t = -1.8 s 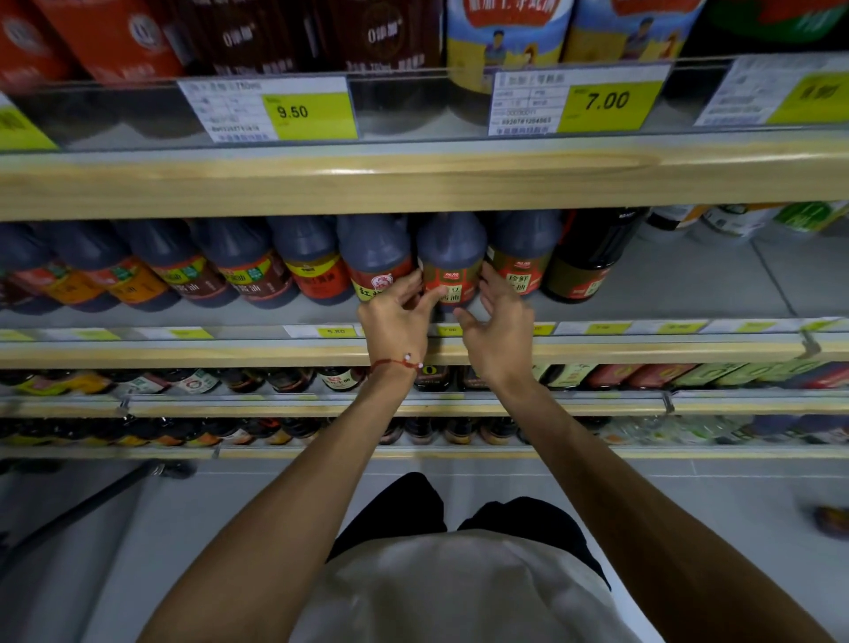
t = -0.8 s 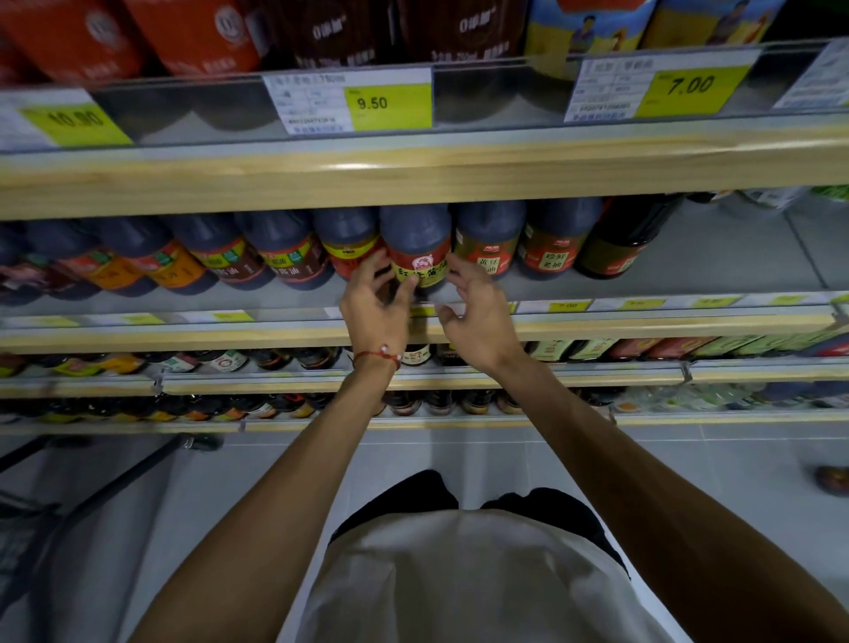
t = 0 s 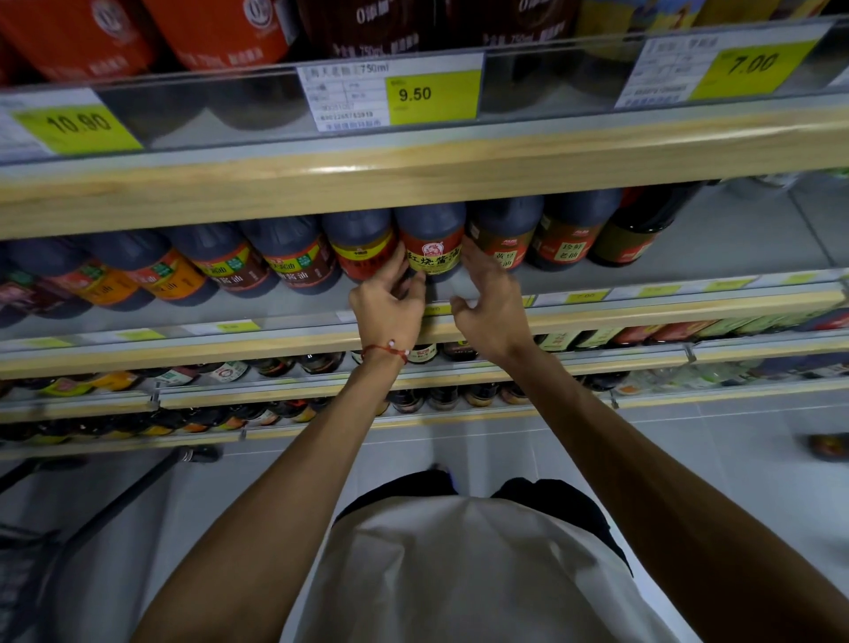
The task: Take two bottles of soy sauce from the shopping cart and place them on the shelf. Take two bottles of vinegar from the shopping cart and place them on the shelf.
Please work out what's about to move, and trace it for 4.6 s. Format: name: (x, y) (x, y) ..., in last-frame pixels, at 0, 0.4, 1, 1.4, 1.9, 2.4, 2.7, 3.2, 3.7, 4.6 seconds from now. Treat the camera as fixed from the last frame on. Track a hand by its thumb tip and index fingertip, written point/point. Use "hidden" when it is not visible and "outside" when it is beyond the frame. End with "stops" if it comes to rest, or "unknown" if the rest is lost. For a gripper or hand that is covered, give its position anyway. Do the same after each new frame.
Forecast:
left hand: (420, 276)/(403, 246) (431, 282)/(411, 245) (468, 401)/(413, 350) (376, 585)/(307, 543) outside outside outside outside outside outside
right hand: (455, 300)/(460, 238) (458, 302)/(460, 252) (516, 399)/(528, 351) (415, 570)/(428, 488) outside outside outside outside outside outside

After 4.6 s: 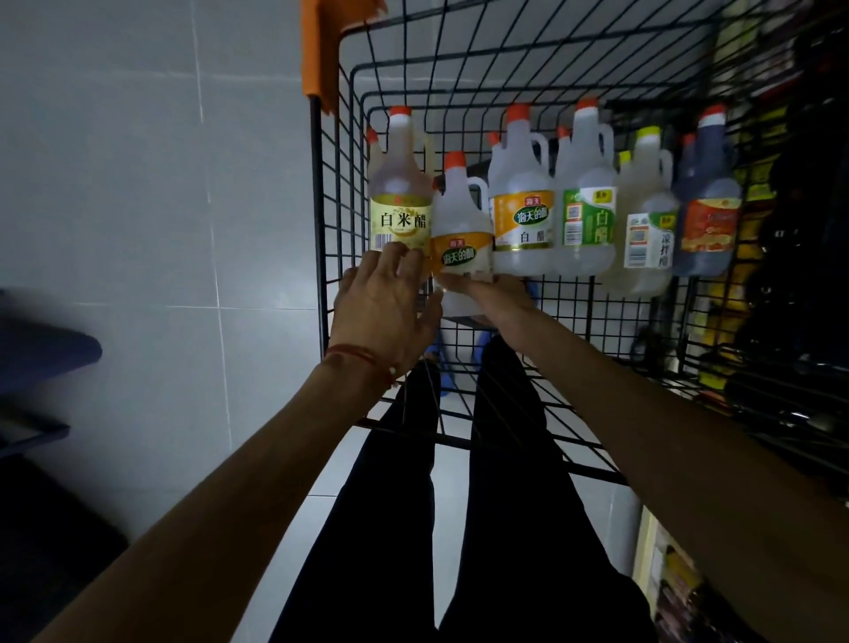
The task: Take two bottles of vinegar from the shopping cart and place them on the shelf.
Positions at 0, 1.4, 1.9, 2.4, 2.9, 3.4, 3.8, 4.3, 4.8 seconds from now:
amber rice vinegar jug with yellow label: (401, 199) (403, 191) (422, 202) (439, 213) (495, 222) (717, 263) outside outside outside
white vinegar jug with orange label: (462, 239) (571, 176) (570, 182) (577, 204) (658, 267) outside outside outside outside
left hand: (435, 291)/(413, 264) (423, 233)/(376, 183) (453, 235)/(396, 213) (484, 236)/(408, 224) (579, 282)/(460, 215) (779, 469)/(675, 240) outside outside outside
right hand: (436, 278)/(456, 274) (552, 228)/(597, 187) (535, 223)/(600, 177) (547, 242)/(592, 197) (605, 319)/(681, 257) (769, 535)/outside outside outside outside

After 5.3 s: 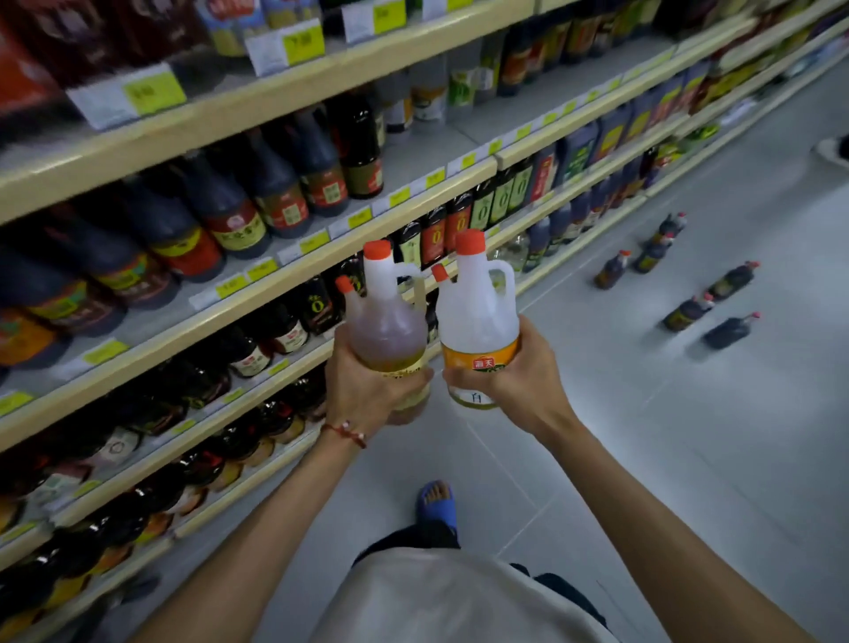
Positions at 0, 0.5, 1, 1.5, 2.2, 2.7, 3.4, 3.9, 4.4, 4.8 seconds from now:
amber rice vinegar jug with yellow label: (389, 337) (457, 217) (524, 140) (504, 135) (447, 116) (442, 111) (412, 115) (419, 120) (428, 111) (428, 111)
white vinegar jug with orange label: (478, 325) (524, 215) (544, 158) (530, 137) (499, 118) (490, 126) (483, 128) (490, 123) (504, 130) (506, 117)
left hand: (432, 369)/(370, 317) (485, 257)/(433, 223) (547, 169)/(472, 169) (519, 171)/(464, 162) (462, 140)/(414, 123) (460, 126)/(409, 112) (432, 131)/(386, 123) (426, 155)/(397, 149) (518, 163)/(493, 140) (536, 140)/(495, 125)
right hand: (450, 379)/(483, 322) (502, 246)/(523, 216) (542, 183)/(540, 160) (529, 158)/(524, 137) (498, 145)/(496, 114) (486, 154)/(489, 119) (480, 156)/(482, 123) (488, 151)/(487, 118) (509, 142)/(494, 133) (524, 138)/(499, 117)

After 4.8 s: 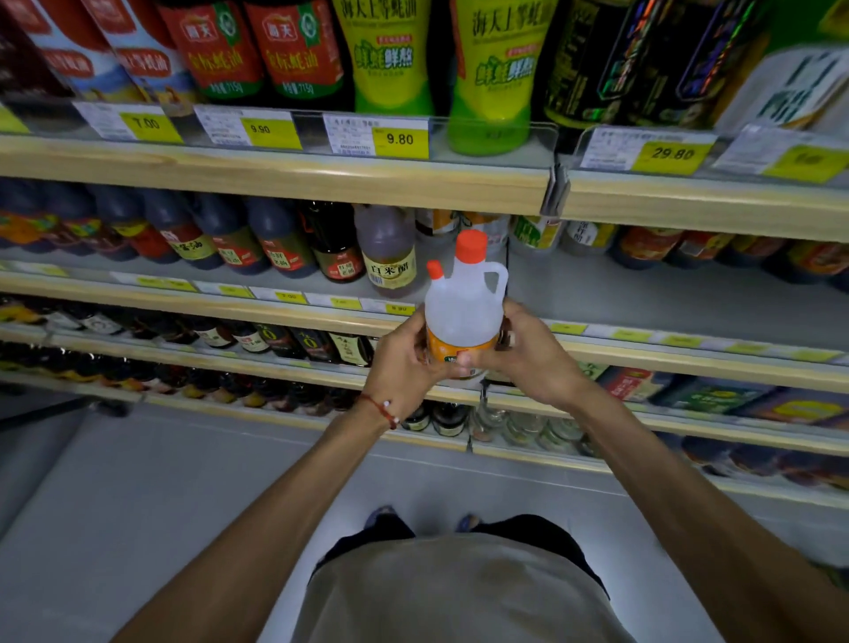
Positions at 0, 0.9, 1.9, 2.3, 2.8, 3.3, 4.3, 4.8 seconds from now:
white vinegar jug with orange label: (464, 313) (456, 244) (442, 242) stops
left hand: (474, 371)/(450, 312) (435, 279)/(425, 230) (375, 273)/(359, 244) (372, 262)/(362, 242) (372, 262)/(362, 248) (433, 266)/(428, 249) (425, 278)/(414, 251) (416, 309)/(401, 274)
right hand: (454, 358)/(467, 306) (435, 276)/(464, 242) (391, 281)/(405, 250) (379, 269)/(402, 238) (388, 276)/(403, 251) (443, 275)/(465, 249) (437, 281)/(461, 245) (445, 315)/(450, 293)

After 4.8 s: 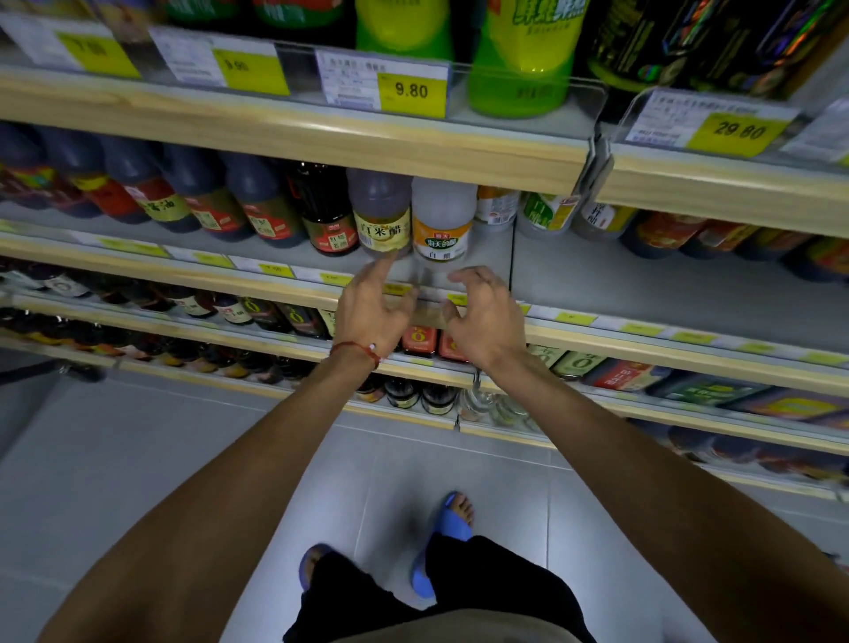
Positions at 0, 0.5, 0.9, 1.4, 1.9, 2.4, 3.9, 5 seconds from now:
left hand: (413, 291)/(397, 252) (237, 443)/(219, 401) outside outside outside outside outside outside
right hand: (445, 300)/(451, 275) (273, 437)/(297, 396) outside/(20, 514) outside outside outside outside outside

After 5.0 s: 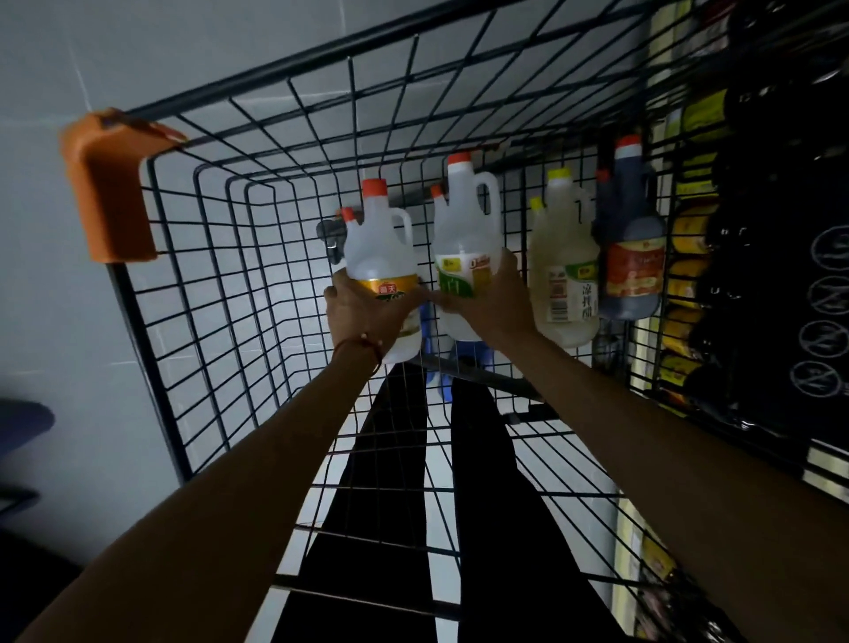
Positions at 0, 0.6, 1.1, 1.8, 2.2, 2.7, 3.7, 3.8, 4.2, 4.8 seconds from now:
white vinegar jug with orange label: (383, 274) (374, 294) (427, 358) outside outside outside outside outside outside outside
white vinegar jug with green label: (468, 252) (488, 298) (566, 369) outside outside outside outside outside outside outside
left hand: (424, 291)/(357, 270) (413, 313)/(349, 292) (491, 433)/(405, 321) outside outside outside outside outside outside outside
right hand: (420, 293)/(492, 253) (455, 361)/(490, 313) (517, 462)/(563, 379) outside outside outside outside outside outside outside

